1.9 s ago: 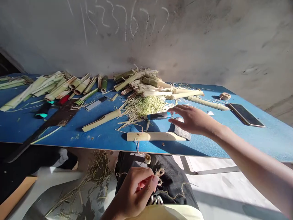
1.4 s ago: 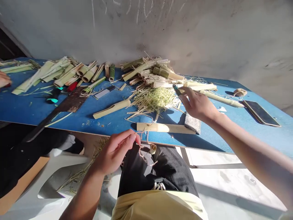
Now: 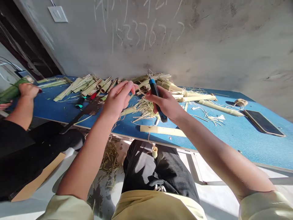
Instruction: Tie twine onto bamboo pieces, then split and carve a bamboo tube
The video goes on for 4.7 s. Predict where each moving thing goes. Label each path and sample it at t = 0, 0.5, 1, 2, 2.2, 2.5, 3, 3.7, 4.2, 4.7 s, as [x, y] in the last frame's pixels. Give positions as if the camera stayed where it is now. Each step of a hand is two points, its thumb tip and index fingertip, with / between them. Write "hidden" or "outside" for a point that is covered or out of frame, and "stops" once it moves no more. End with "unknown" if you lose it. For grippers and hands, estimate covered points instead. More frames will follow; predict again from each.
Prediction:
blue and black utility knife: [157, 98] [153, 112] [149, 113] [163, 114] [168, 113] [176, 121] [174, 119] [181, 118] [184, 115] [225, 111]
long piece of jute twine: [134, 93] [99, 122] [103, 124] [119, 142] [122, 140] [129, 140] [139, 142] [146, 137] [139, 141] [149, 158]
left hand: [134, 81]/[131, 95] [131, 101]/[128, 112] [132, 105]/[129, 116] [148, 105]/[141, 118] [153, 106]/[148, 115] [155, 109]/[150, 118] [162, 111]/[161, 124] [168, 114]/[168, 118] [166, 115]/[167, 118] [155, 127]/[156, 131]
right hand: [145, 96]/[153, 96] [148, 116]/[155, 110] [144, 115]/[149, 110] [158, 116]/[161, 112] [164, 116]/[167, 113] [170, 125]/[172, 121] [170, 121]/[173, 118] [174, 119]/[177, 119] [176, 117]/[179, 116] [220, 112]/[225, 110]

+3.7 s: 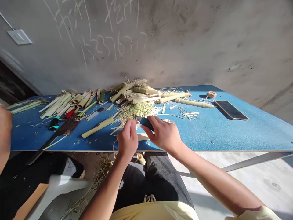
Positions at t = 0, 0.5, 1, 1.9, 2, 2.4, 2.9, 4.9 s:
blue and black utility knife: [146, 123] [149, 120] [193, 106] [191, 110] stops
long piece of jute twine: [114, 150] [108, 156] [116, 172] [108, 180] [111, 182] [117, 192] [124, 168] hidden
left hand: [136, 122]/[137, 125] [134, 122]/[137, 125] [122, 137]/[126, 141] [110, 146]/[114, 156] [112, 147]/[116, 158] [124, 156]/[122, 170] [119, 173]/[122, 188] unknown
right hand: [142, 125]/[148, 123] [144, 123]/[150, 120] [191, 108]/[195, 105] [112, 166]/[119, 159] [113, 173]/[118, 155] [124, 188]/[129, 163] [118, 191]/[127, 176] [199, 108]/[200, 107]

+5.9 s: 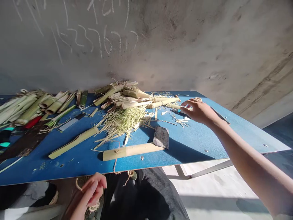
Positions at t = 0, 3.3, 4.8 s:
long piece of jute twine: [91, 205] hidden [114, 194]
thin short bamboo sliver: hidden [181, 106] [115, 200]
right hand: [180, 111]/[180, 110] [183, 106]/[181, 106] [118, 208]/[116, 210]

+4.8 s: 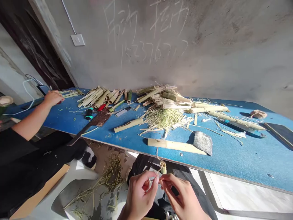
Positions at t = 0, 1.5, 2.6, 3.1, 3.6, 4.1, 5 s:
long piece of jute twine: [158, 174] [146, 167] [130, 185] [149, 157] [145, 154] [143, 155] [147, 161]
thin short bamboo sliver: [159, 179] [146, 164] [158, 153] [156, 153] [148, 155] [146, 155] [147, 161]
left hand: [156, 179]/[158, 182] [145, 165]/[141, 172] [132, 156]/[131, 170] [143, 146]/[146, 156] [141, 151]/[144, 154] [141, 153]/[143, 154] [144, 162]/[146, 163]
right hand: [163, 185]/[159, 187] [147, 169]/[146, 173] [166, 144]/[161, 150] [160, 149]/[153, 152] [153, 156]/[146, 157] [155, 157]/[149, 158] [149, 166]/[142, 166]

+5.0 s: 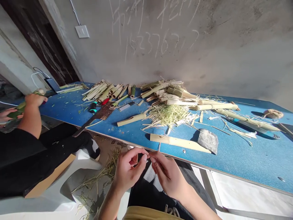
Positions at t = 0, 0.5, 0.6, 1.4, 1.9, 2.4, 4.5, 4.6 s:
long piece of jute twine: [148, 156] [148, 157] [148, 158] [145, 150] [146, 155] [154, 160] [149, 152] [150, 151]
thin short bamboo sliver: [148, 155] [148, 156] [148, 157] [146, 149] [146, 155] [154, 158] [149, 151] [150, 150]
left hand: [145, 156]/[147, 157] [146, 155]/[147, 159] [146, 155]/[148, 158] [140, 152]/[142, 152] [145, 154]/[145, 156] [155, 157]/[151, 163] [141, 147]/[142, 149] [142, 148]/[143, 149]
right hand: [151, 160]/[143, 160] [150, 161]/[148, 163] [151, 160]/[149, 164] [149, 151]/[147, 153] [150, 157]/[147, 158] [159, 162]/[156, 161] [156, 157]/[153, 155] [156, 159]/[153, 155]

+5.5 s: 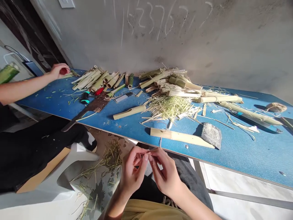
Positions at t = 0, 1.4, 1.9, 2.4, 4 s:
long piece of jute twine: [148, 153] [149, 152] [147, 163] [120, 168] [145, 151]
right hand: [150, 159]/[146, 159] [155, 155]/[151, 156] [159, 164]/[155, 170] [152, 172]/[149, 175] [156, 152]/[150, 153]

